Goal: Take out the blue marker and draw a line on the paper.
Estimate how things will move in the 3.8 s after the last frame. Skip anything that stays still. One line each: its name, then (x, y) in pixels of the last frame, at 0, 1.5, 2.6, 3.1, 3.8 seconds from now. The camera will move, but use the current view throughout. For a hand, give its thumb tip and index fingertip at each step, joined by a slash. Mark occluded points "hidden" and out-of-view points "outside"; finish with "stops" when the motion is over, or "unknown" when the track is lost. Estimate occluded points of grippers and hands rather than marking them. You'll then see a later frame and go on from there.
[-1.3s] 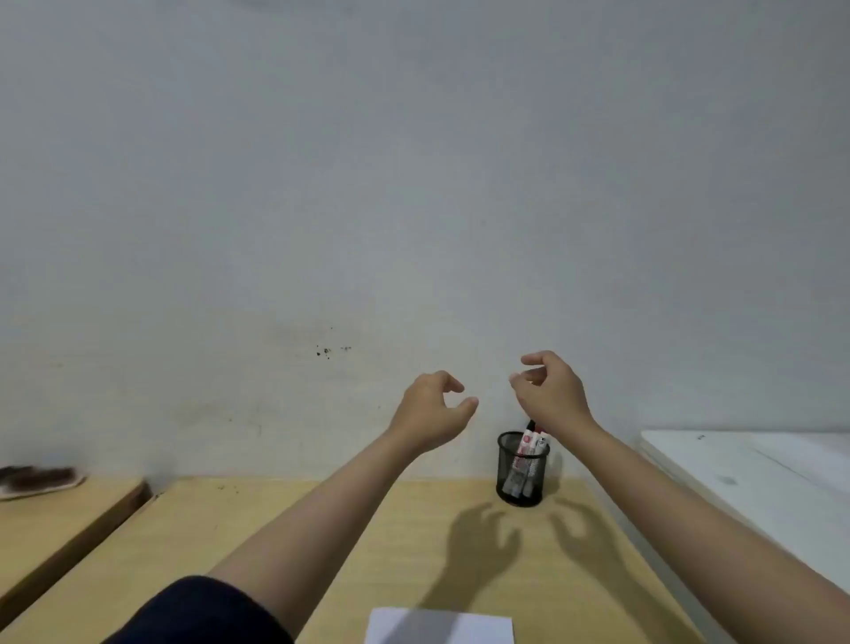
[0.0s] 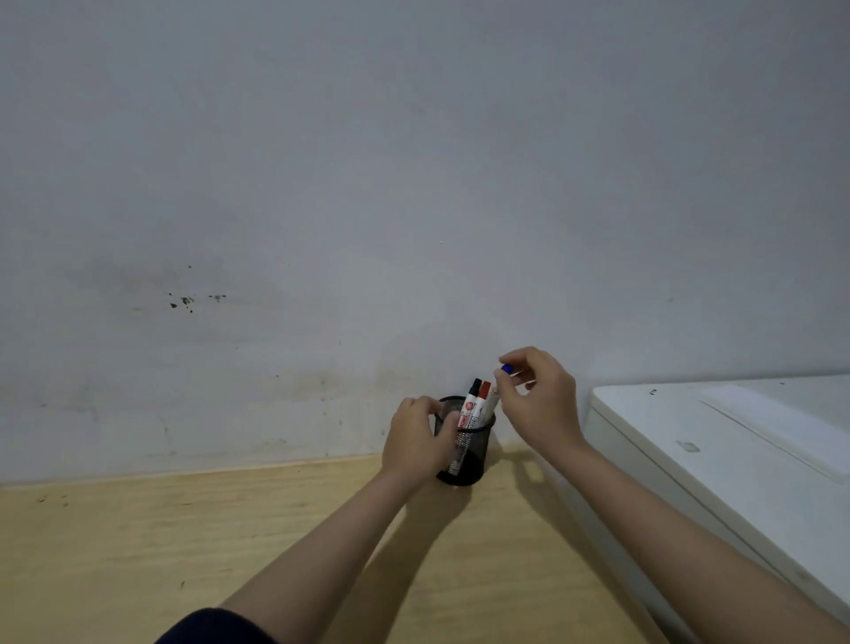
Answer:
blue whiteboard marker: (493, 397) (387, 491) (391, 596) (340, 637) outside
blue marker cap: (507, 369) (300, 542) (284, 613) stops
left hand: (456, 410)/(446, 409) (294, 563)/(308, 562) outside outside outside
right hand: (502, 373)/(500, 364) (302, 498)/(297, 562) (328, 606)/(322, 620) outside outside

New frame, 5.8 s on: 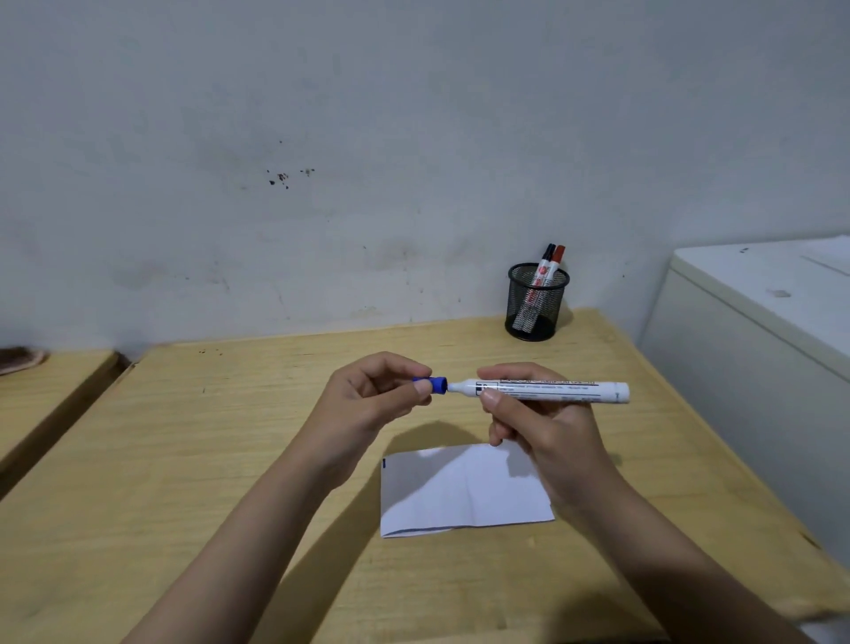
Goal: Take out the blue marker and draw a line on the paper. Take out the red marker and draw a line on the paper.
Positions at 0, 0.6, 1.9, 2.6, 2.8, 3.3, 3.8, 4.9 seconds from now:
blue whiteboard marker: (538, 390) (533, 383) (566, 263) (545, 292) stops
red whiteboard marker: (543, 291) (543, 291) (543, 291) (543, 291) (533, 279) (496, 332) (524, 449) (601, 437)
blue marker cap: (434, 385) (442, 391) (583, 231) (559, 252) stops
red marker cap: (558, 254) (558, 254) (558, 254) (552, 241) (550, 236) (500, 397) (438, 519) (397, 436)
left hand: (430, 391)/(431, 378) (444, 397)/(442, 385) (539, 273)/(516, 266) (537, 275)/(516, 276) (518, 247)/(521, 277) (502, 353)/(510, 358) (482, 518)/(469, 495) (405, 442)/(400, 426)
right hand: (479, 396)/(476, 378) (470, 399)/(466, 373) (570, 257)/(576, 225) (540, 245)/(545, 246) (538, 244)/(547, 232) (531, 368)/(526, 330) (494, 443)/(498, 466) (555, 437)/(541, 444)

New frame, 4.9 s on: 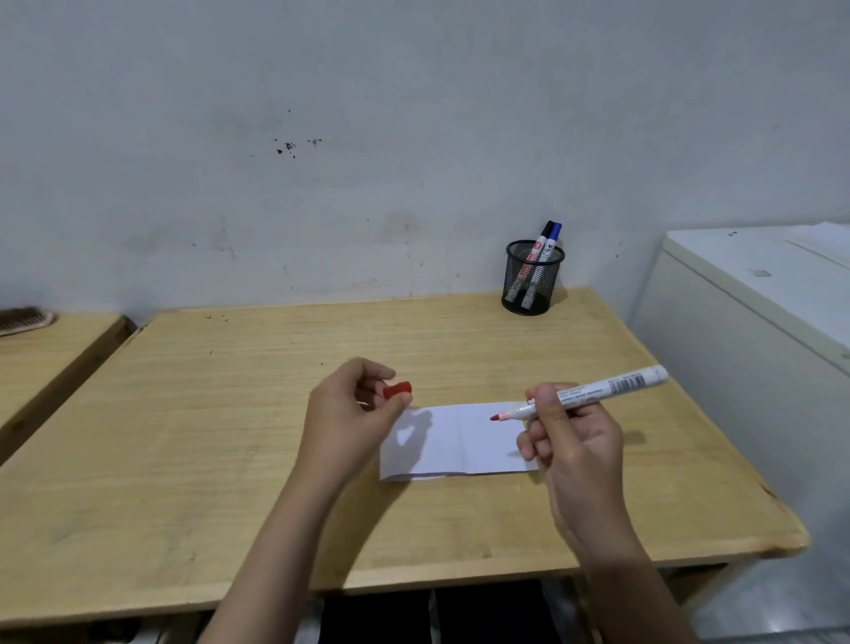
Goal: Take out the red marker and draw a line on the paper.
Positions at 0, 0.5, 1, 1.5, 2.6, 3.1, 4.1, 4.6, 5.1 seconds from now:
red whiteboard marker: (584, 394) (556, 396) (456, 361) (446, 390) (472, 374) (515, 378) (524, 376) (476, 308) (521, 310)
red marker cap: (397, 390) (392, 387) (390, 384) (390, 384) (390, 384) (408, 375) (438, 371) (422, 317) (492, 281)
left hand: (404, 396)/(400, 381) (391, 395)/(393, 365) (397, 443)/(381, 429) (391, 447)/(385, 437) (380, 408)/(368, 404) (402, 374)/(403, 368) (434, 377)/(439, 363) (417, 322)/(424, 308) (498, 272)/(492, 259)
right hand: (542, 386)/(529, 396) (496, 387)/(505, 407) (404, 355)/(420, 367) (393, 385)/(414, 398) (415, 361)/(429, 366) (454, 367)/(466, 365) (466, 372)/(466, 368) (478, 370)/(476, 376) (511, 303)/(509, 256)

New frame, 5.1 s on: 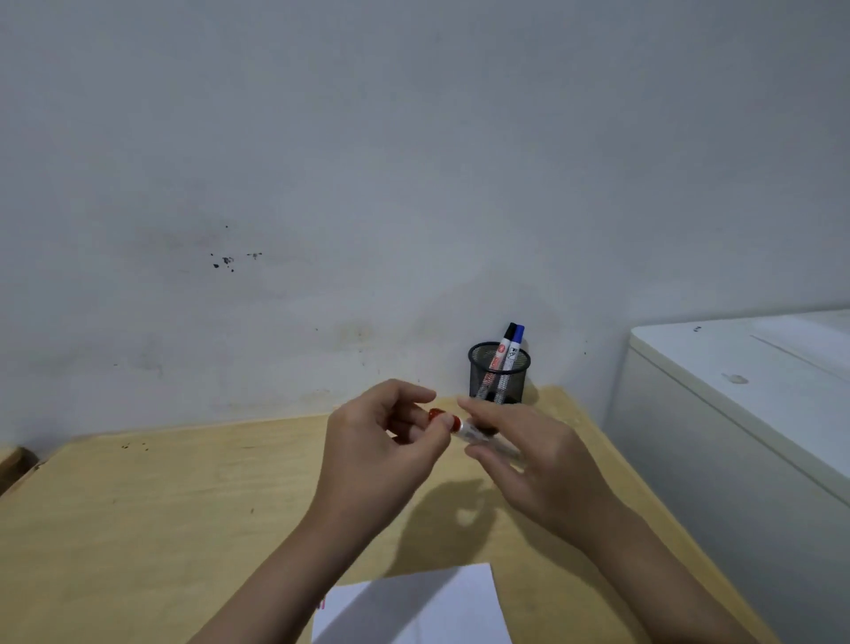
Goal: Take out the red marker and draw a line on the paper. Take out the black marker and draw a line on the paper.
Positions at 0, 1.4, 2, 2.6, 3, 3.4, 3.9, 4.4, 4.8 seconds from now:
red whiteboard marker: (485, 441) (513, 368) stops
black whiteboard marker: (495, 365) (488, 356) (429, 419) outside outside (535, 607) (508, 629) (398, 539) (394, 548)
red marker cap: (445, 420) (524, 334) stops
black marker cap: (510, 331) (496, 328) (425, 501) outside outside (293, 597) (319, 546) (313, 555) (313, 555)
left hand: (448, 416)/(441, 400) (489, 355)/(480, 352) (430, 444)/(445, 443) outside outside (299, 594)/(314, 562) (324, 558)/(317, 527) (340, 643)/outside outside
right hand: (470, 444)/(462, 391) (488, 325)/(496, 325) (450, 517)/(464, 465) outside outside (465, 614)/(458, 597) (403, 600)/(434, 602) (332, 544)/(361, 559) (336, 554)/(362, 570)

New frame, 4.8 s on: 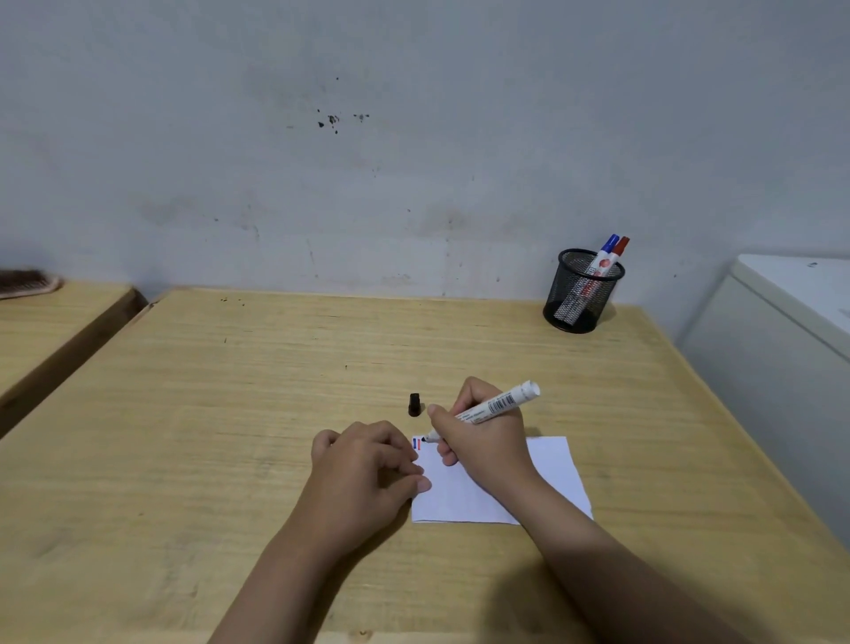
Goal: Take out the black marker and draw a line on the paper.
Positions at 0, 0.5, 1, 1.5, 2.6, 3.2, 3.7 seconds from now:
black whiteboard marker: (485, 412) (483, 411) (507, 401) (565, 393) (569, 344) (574, 307) (644, 234)
black marker cap: (414, 405) (414, 405) (415, 404) (439, 379) (485, 370) (564, 282) (684, 189)
left hand: (431, 477)/(424, 474) (430, 476)/(423, 476) (412, 410)/(415, 394) (432, 386)/(438, 373) (487, 382)/(486, 365) (552, 302)/(537, 280) (598, 264)/(576, 250)
right hand: (433, 408)/(460, 422) (436, 419)/(461, 427) (454, 385)/(470, 385) (534, 377)/(514, 372) (533, 342)/(513, 341) (566, 315)/(574, 257) (663, 210)/(687, 171)

